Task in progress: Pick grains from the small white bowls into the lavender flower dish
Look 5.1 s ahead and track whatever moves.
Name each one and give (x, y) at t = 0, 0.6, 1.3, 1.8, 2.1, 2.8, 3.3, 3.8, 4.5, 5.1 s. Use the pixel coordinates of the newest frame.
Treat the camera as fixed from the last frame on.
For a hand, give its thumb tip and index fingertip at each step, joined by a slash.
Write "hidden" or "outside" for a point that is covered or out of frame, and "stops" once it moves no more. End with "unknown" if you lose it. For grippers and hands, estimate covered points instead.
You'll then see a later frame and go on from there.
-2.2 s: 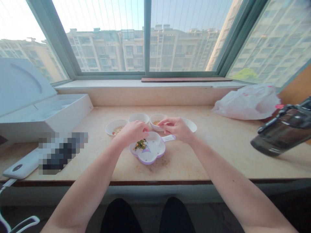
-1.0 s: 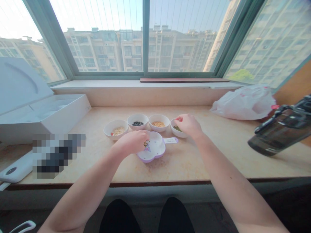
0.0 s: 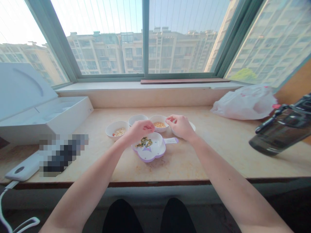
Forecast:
pinch of green mung beans: (153, 128) (157, 127) (167, 118) (166, 120) (172, 118) hidden hidden hidden hidden hidden
left hand: (153, 132)/(154, 133) (160, 128)/(154, 127) (149, 142)/(152, 146) (147, 145)/(150, 150) unknown
right hand: (167, 121)/(166, 122) (155, 131)/(156, 129) (167, 115)/(165, 118) (165, 120)/(164, 123) (172, 118)/(171, 120) (177, 124)/(175, 125) (158, 129)/(159, 135) (156, 132)/(158, 136) (160, 130)/(161, 129) (172, 118)/(171, 121)

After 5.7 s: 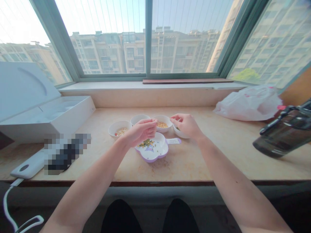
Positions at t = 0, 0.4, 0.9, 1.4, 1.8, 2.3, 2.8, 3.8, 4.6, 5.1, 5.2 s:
pinch of green mung beans: (156, 122) (159, 125) (160, 126) (176, 119) hidden hidden hidden hidden hidden hidden hidden
left hand: (160, 123)/(154, 128) (162, 125)/(155, 129) (163, 128)/(159, 132) (157, 151)/(157, 154) (159, 146)/(159, 149) (163, 125)/(156, 131) (164, 127)/(158, 132) (156, 127)/(155, 127) (158, 129)/(157, 129) (152, 146)/(153, 147) (151, 149)/(153, 149)
right hand: (171, 121)/(170, 122) (160, 131)/(159, 126) (159, 128)/(159, 128) (176, 119)/(177, 123) (180, 120)/(179, 121) (172, 116)/(171, 118) (159, 131)/(158, 128) unknown

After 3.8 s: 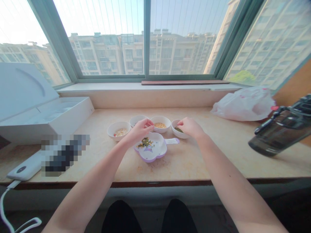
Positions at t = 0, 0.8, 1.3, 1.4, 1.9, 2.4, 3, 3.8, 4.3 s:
pinch of green mung beans: hidden hidden hidden hidden (153, 147) (155, 124) (157, 129) (176, 123) hidden
left hand: (155, 128)/(154, 128) (156, 129)/(156, 129) (151, 146)/(152, 147) (150, 149)/(152, 149) (153, 150)/(150, 152) (160, 128)/(152, 131) (161, 131)/(155, 134) (150, 151)/(150, 150) unknown

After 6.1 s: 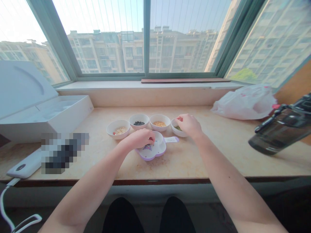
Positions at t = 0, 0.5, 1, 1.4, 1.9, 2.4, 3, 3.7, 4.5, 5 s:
left hand: (153, 143)/(152, 147) (155, 142)/(152, 146) (160, 127)/(155, 133) (161, 125)/(156, 131) (156, 138)/(156, 141) (156, 147)/(150, 147) (160, 130)/(154, 134) (161, 127)/(155, 131) (147, 144)/(149, 146) (147, 140)/(149, 145)
right hand: (178, 121)/(176, 122) (177, 123)/(175, 123) (160, 125)/(159, 123) (155, 130)/(157, 128) (160, 124)/(158, 125) (171, 115)/(171, 118) (176, 120)/(176, 121) (157, 131)/(156, 127) (177, 122)/(177, 125) (177, 125)/(177, 127)

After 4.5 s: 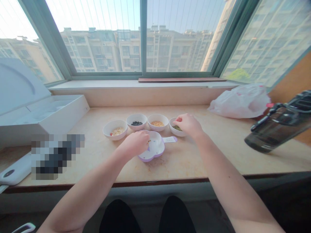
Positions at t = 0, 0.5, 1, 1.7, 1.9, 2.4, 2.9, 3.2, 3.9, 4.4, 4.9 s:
left hand: (145, 144)/(147, 146) (145, 141)/(147, 145) (146, 138)/(148, 144) (154, 128)/(158, 126) (156, 130)/(159, 132) (150, 129)/(156, 127) (143, 139)/(146, 145) (145, 139)/(147, 143) (146, 134)/(154, 136) (151, 129)/(159, 126) (152, 128)/(159, 123)
right hand: (175, 122)/(175, 124) (175, 125)/(175, 126) (174, 120)/(175, 122) (158, 127)/(156, 130) (155, 132)/(157, 136) (156, 129)/(156, 131) (157, 129)/(156, 129) (157, 129)/(157, 129) (157, 129)/(158, 129) (176, 117)/(174, 120) (170, 121)/(169, 121)

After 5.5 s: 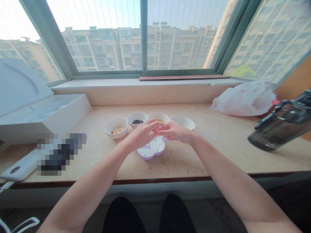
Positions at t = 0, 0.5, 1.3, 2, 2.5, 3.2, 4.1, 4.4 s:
left hand: (158, 133)/(163, 130) (150, 132)/(153, 134) (150, 139)/(151, 144) (151, 139)/(150, 143) (150, 130)/(150, 134) (139, 113)/(136, 116) (136, 119)/(138, 118) (138, 120)/(141, 120)
right hand: (156, 134)/(161, 139) (160, 125)/(160, 125) (161, 125)/(160, 125) (165, 120)/(163, 120) (177, 119)/(177, 120) (162, 121)/(162, 123) (138, 145)/(142, 139) (141, 140)/(142, 140)

